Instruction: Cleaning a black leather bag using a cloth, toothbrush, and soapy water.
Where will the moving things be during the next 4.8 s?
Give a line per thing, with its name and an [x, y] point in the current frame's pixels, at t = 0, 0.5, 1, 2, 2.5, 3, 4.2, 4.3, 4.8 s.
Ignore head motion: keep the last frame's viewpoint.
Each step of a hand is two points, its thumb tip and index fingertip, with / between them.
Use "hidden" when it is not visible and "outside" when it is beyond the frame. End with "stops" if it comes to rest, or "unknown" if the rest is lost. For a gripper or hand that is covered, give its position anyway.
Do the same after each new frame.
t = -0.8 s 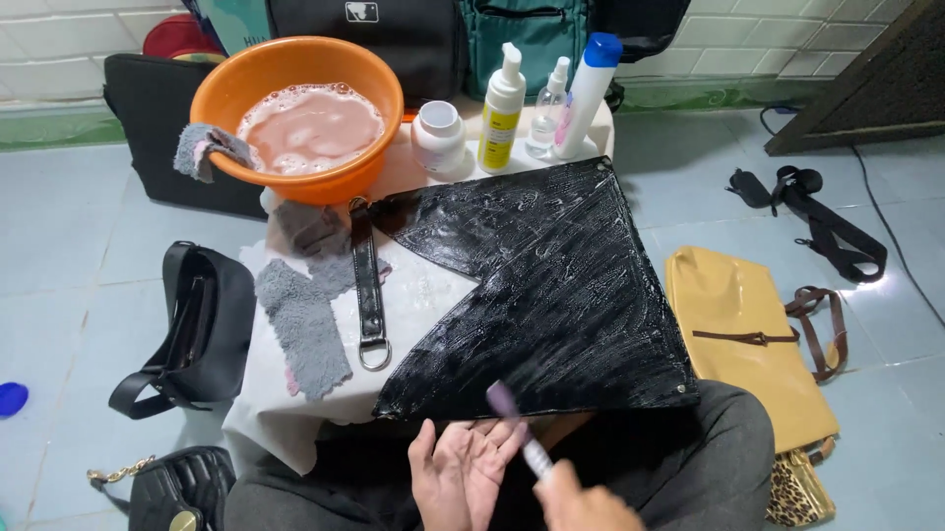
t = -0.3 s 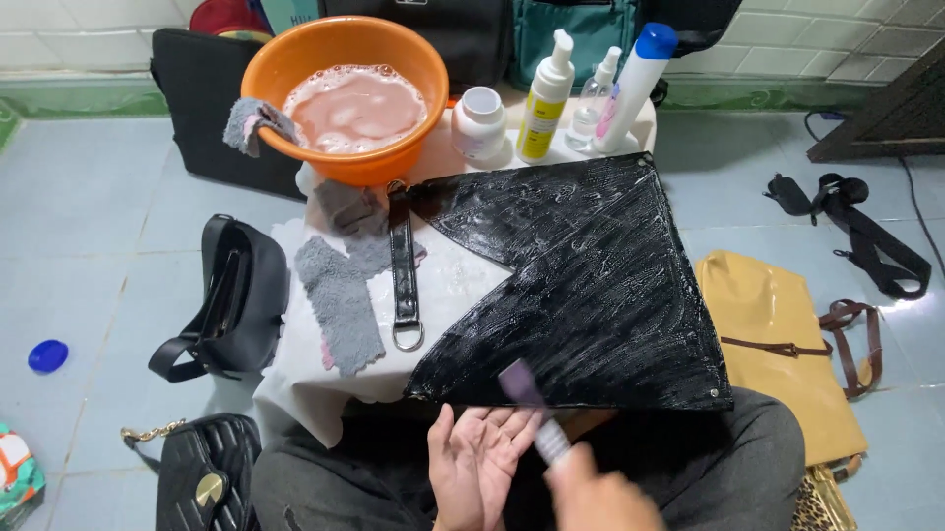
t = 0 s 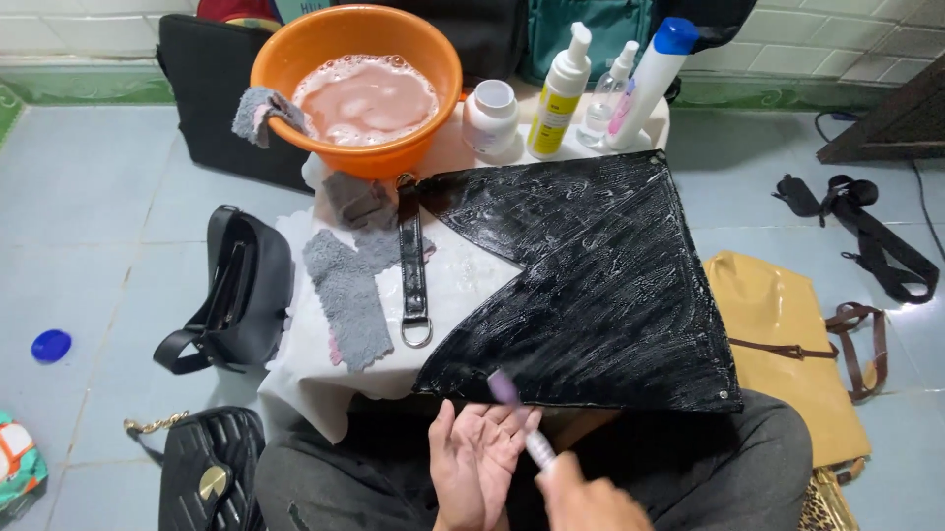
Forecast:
purple and white toothbrush: [532, 434] [542, 408] [564, 374] [538, 455] [571, 445] [602, 442] [675, 458] [660, 457] [649, 462]
left hand: [441, 408]/[498, 409] [423, 415]/[486, 403] [421, 420]/[477, 390] [498, 404]/[570, 417] [531, 400]/[600, 412] [559, 404]/[628, 412] [635, 396]/[689, 401] [641, 395]/[684, 421] [656, 393]/[709, 399]
right hand: [558, 470]/[581, 470] [538, 467]/[567, 461] [547, 442]/[570, 446] [565, 490]/[589, 490] [586, 489]/[595, 493] [595, 490]/[609, 494] [666, 499]/[669, 497] [652, 503]/[657, 501] [658, 505]/[664, 504]

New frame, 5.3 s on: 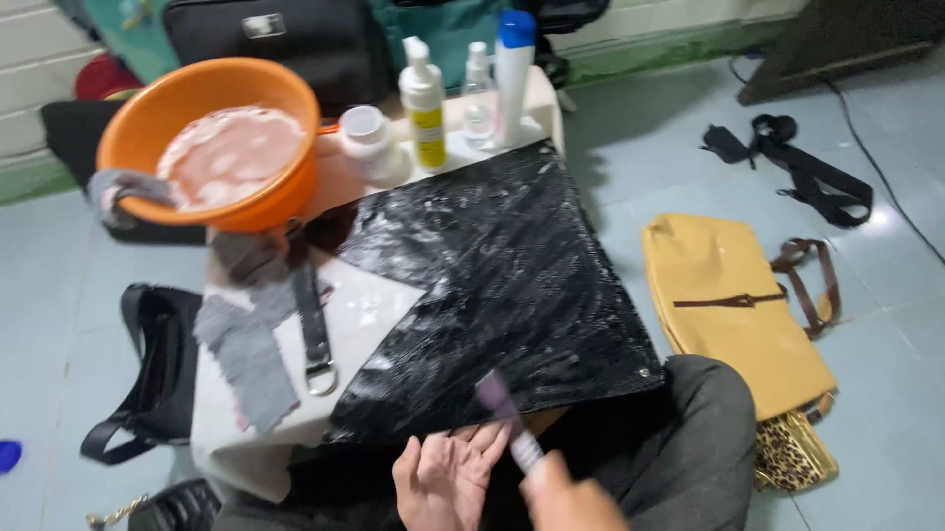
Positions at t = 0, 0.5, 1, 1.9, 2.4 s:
purple and white toothbrush: [518, 435] [498, 408] [468, 395] [424, 382] [414, 412]
left hand: [414, 443]/[466, 414] [369, 463]/[413, 444] [342, 468]/[395, 437] [331, 449]/[368, 409] [340, 435]/[356, 414]
right hand: [530, 489]/[548, 480] [501, 473]/[525, 459] [472, 467]/[505, 454] [463, 410]/[464, 392] [475, 411]/[442, 376]

